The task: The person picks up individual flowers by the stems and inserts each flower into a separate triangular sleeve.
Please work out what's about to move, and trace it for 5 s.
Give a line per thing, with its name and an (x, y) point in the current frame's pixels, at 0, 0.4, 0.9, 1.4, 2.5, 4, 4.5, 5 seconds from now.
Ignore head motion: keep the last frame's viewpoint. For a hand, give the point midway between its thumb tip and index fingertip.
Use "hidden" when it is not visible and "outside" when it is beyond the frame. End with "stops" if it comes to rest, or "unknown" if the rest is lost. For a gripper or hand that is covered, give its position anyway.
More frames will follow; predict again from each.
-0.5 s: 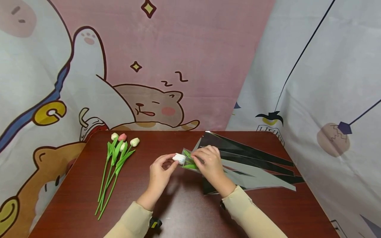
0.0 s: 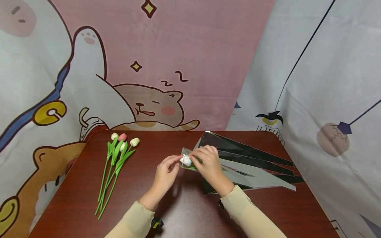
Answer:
pale blue-white tulip: (191, 165) (191, 164) (192, 165) (190, 164) (193, 160) (174, 138) (173, 135) (171, 146)
gray triangular flower sleeve: (230, 175) (230, 174) (228, 175) (226, 175) (213, 171) (187, 159) (175, 162) (171, 172)
left hand: (182, 161) (184, 164) (180, 169) (184, 167) (173, 160) (173, 152) (165, 142) (163, 151)
right hand: (191, 157) (191, 156) (191, 156) (188, 157) (212, 161) (196, 149) (186, 152) (182, 159)

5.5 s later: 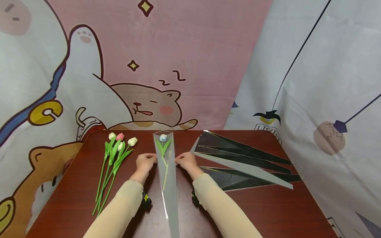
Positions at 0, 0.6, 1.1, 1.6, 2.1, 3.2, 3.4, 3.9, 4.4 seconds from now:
left hand: (157, 156) (155, 157) (154, 156) (154, 154) (152, 154) (187, 176) (195, 178) (201, 178) (201, 178)
right hand: (177, 162) (174, 160) (173, 159) (173, 159) (175, 161) (220, 180) (223, 179) (220, 181) (214, 179)

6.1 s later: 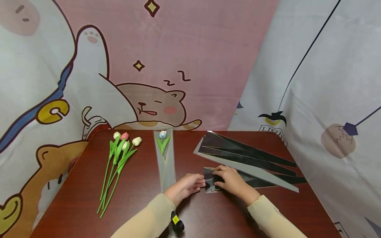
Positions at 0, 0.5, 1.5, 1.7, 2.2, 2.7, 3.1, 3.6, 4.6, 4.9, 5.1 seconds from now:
left hand: (206, 180) (205, 176) (207, 166) (207, 165) (208, 164) (208, 164) (205, 165) (201, 166) (193, 163) (177, 157) (161, 154)
right hand: (216, 179) (213, 174) (212, 163) (212, 162) (210, 163) (211, 163) (211, 162) (210, 163) (211, 161) stops

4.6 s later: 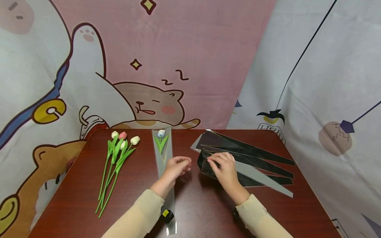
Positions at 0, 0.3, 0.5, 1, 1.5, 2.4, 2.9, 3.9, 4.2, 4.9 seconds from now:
pink tulip: (114, 159) (114, 159) (114, 159) (114, 159) (113, 160) (113, 156) (100, 147) (82, 145) (99, 144) (131, 140)
left hand: (191, 162) (175, 157) (159, 154) (122, 159) (112, 169) (110, 170) (102, 157) (109, 148) (123, 148) (152, 146)

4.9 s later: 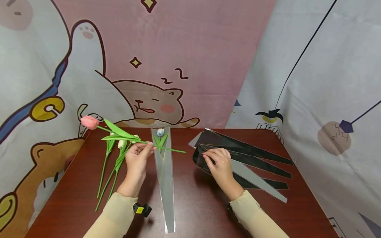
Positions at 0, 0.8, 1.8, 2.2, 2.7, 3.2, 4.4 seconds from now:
black triangular flower sleeve: (238, 178) (234, 178) (228, 178) (226, 178) (226, 178) (226, 177) (224, 172)
pink tulip: (131, 138) (149, 140) (167, 144) (169, 144) (172, 143) (174, 145) (174, 148)
left hand: (151, 144) (167, 148) (183, 153) (182, 151) (184, 149) (185, 151) (187, 154)
right hand: (205, 156) (201, 155) (193, 154) stops

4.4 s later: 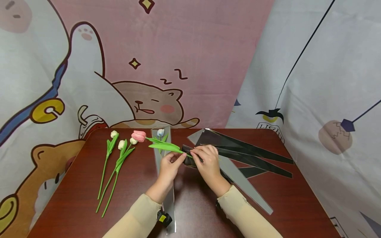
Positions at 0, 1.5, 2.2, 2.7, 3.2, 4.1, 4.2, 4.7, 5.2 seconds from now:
pink tulip: (174, 149) (177, 150) (181, 154) (182, 154) (184, 157) (188, 157) stops
left hand: (187, 155) (176, 153) (169, 148) (169, 148) (168, 148) (174, 151) (174, 151) (177, 151) (180, 152)

